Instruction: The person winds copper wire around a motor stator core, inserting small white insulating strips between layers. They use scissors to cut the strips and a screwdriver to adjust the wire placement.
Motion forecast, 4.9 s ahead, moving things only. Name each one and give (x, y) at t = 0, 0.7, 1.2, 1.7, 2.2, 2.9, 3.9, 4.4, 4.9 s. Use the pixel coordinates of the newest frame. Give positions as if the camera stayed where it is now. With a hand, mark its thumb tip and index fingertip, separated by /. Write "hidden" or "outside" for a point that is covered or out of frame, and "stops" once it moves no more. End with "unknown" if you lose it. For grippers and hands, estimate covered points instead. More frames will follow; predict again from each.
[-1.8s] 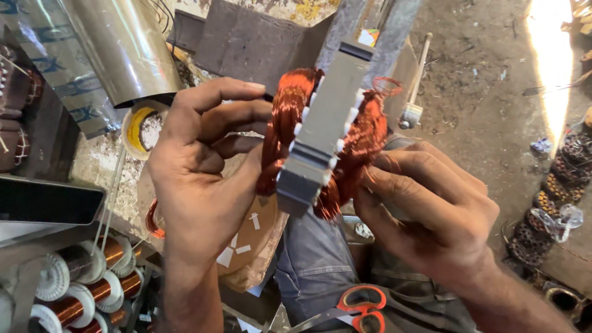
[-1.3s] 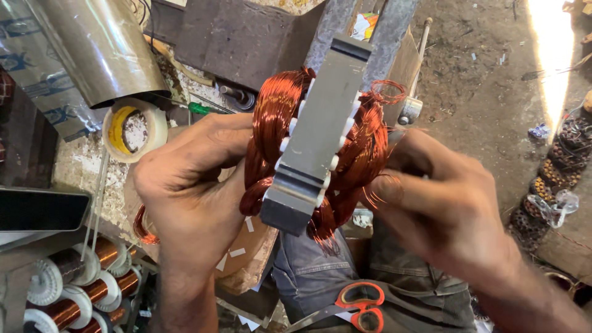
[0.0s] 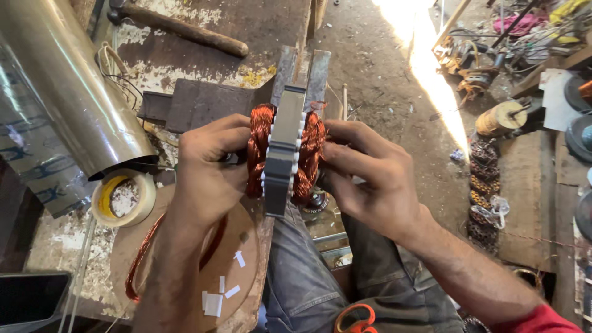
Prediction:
orange-handled scissors: (354, 321) (354, 321) (354, 321) (354, 321) (354, 321) (354, 321) (354, 321) (325, 327) (333, 317)
white insulating strip: (213, 304) (213, 304) (213, 304) (213, 304) (213, 304) (213, 304) (190, 323) (180, 331) (186, 312)
left hand: (269, 157)/(274, 133) (336, 133)/(344, 112) (243, 121)/(242, 115) (230, 136)/(230, 124) (229, 147)/(233, 139) (234, 116)/(235, 105) (150, 198)/(147, 199) outside (182, 328)/(171, 317)
right hand: (330, 164)/(316, 146) (276, 151)/(269, 131) (308, 130)/(298, 118) (281, 142)/(277, 125) (339, 134)/(339, 126) (292, 139)/(290, 128) (310, 155)/(320, 128) (341, 332)/(316, 322) outside/(318, 318)

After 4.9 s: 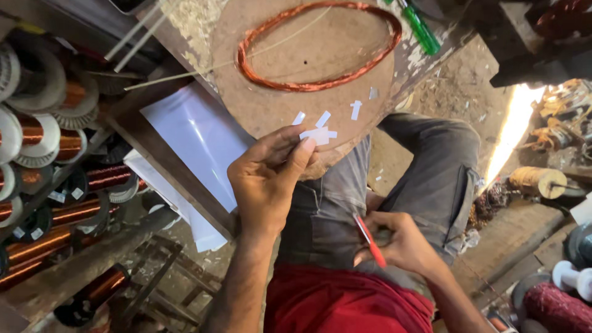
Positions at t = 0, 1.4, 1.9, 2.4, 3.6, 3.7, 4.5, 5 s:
stator core with copper windings: (550, 39) (550, 39) (550, 39) (550, 39) (550, 39) (550, 39) (578, 36) (541, 29)
orange-handled scissors: (370, 242) (357, 251) stops
white insulating strip: (314, 136) (385, 179) (421, 189) (478, 178) hidden hidden hidden hidden
metal vise handle: hidden hidden hidden hidden hidden hidden (487, 93) (521, 78)
left hand: (306, 146)/(299, 127) (379, 182)/(379, 169) (418, 180)/(429, 175) (459, 158)/(459, 155) (504, 21)/(513, 8) (500, 13)/(506, 14) (569, 36)/(525, 5) (483, 71)/(490, 0)
right hand: (353, 263)/(359, 234) (396, 194)/(398, 166) (427, 196)/(431, 185) (482, 186)/(492, 177) unknown

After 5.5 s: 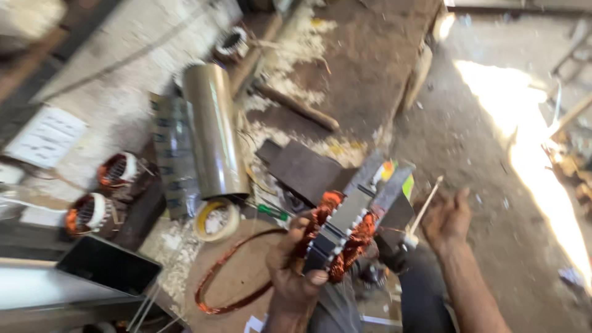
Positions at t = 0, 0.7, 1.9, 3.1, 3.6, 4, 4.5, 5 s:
stator core with copper windings: (340, 231) (337, 222) (337, 208) (372, 199) stops
metal vise handle: (426, 206) (418, 206) (411, 208) hidden hidden hidden hidden hidden
left hand: (322, 274)/(302, 224) (332, 219)/(336, 206) (340, 213)/(333, 216) (349, 218)/(341, 191) (329, 209)/(307, 184) (331, 216)/(310, 203) (429, 265)/(412, 197) (406, 250)/(352, 194)
right hand: (467, 184)/(437, 185) (421, 215)/(414, 200) (414, 174)/(421, 164) (429, 231)/(424, 219) (424, 230)/(415, 206) (397, 223)/(388, 203) (358, 265)/(359, 234) (356, 261)/(362, 226)

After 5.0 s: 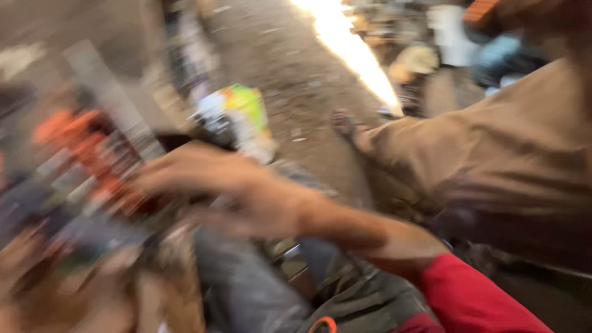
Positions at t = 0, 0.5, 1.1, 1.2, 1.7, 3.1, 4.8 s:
stator core with copper windings: (79, 180) (99, 144) (108, 129) (110, 119) (176, 87) (16, 214) hidden
green-handled screwdriver: (141, 215) (141, 215) (141, 215) (141, 215) (141, 215) (141, 215) (511, 250)
left hand: (213, 182)/(93, 154) (159, 195)/(88, 248) (119, 192)/(121, 198) (124, 185)/(128, 201) (130, 187)/(74, 149) (87, 239)/(17, 224) unknown
right hand: (176, 229)/(145, 187) (172, 196)/(181, 157) (200, 139)/(202, 136) (206, 131)/(212, 131) (212, 49)/(197, 35) (188, 54)/(197, 44) (505, 237)/(497, 228)

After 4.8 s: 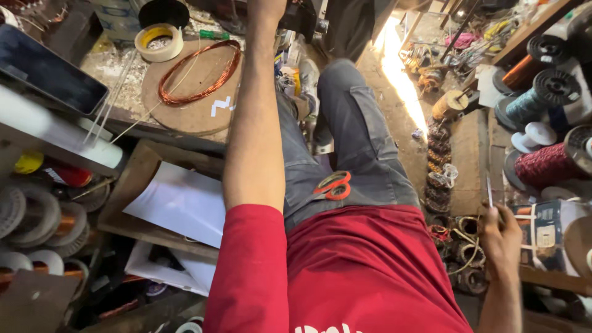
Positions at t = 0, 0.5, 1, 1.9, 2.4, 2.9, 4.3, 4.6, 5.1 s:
green-handled screwdriver: (492, 208) (464, 184) (336, 191) outside outside outside outside outside (323, 23)
right hand: (492, 207)/(488, 204) (432, 189)/(442, 185) (330, 227)/(323, 213) (317, 12)/outside outside (326, 4)/outside (297, 16)/(288, 5) (302, 8)/(290, 2) (326, 40)/(323, 33)

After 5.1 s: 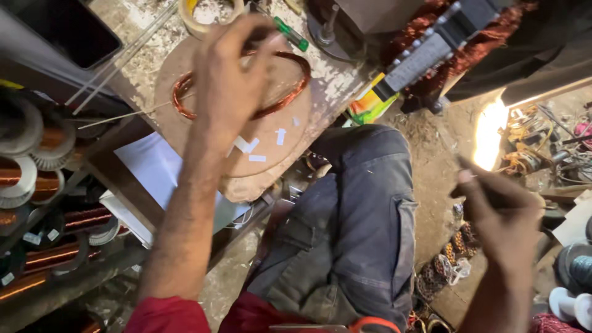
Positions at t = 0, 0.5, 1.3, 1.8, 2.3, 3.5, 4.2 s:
oval coil of copper wire: (242, 85) (258, 86) (305, 225) (411, 243) (430, 215) (480, 197) (471, 190)
green-handled screwdriver: (472, 180) (325, 80) (364, 84) stops
left hand: (278, 50)/(272, 30) (224, 54)/(216, 50) (255, 204)/(267, 180) (382, 145)/(378, 144) (385, 178)/(392, 172) (407, 170)/(424, 189) (404, 164)/(422, 185)
right hand: (455, 175)/(457, 156) (345, 118)/(354, 74) (331, 221)/(344, 183) outside (537, 251)/(512, 253) (405, 271)/(388, 255) (440, 251)/(430, 248)

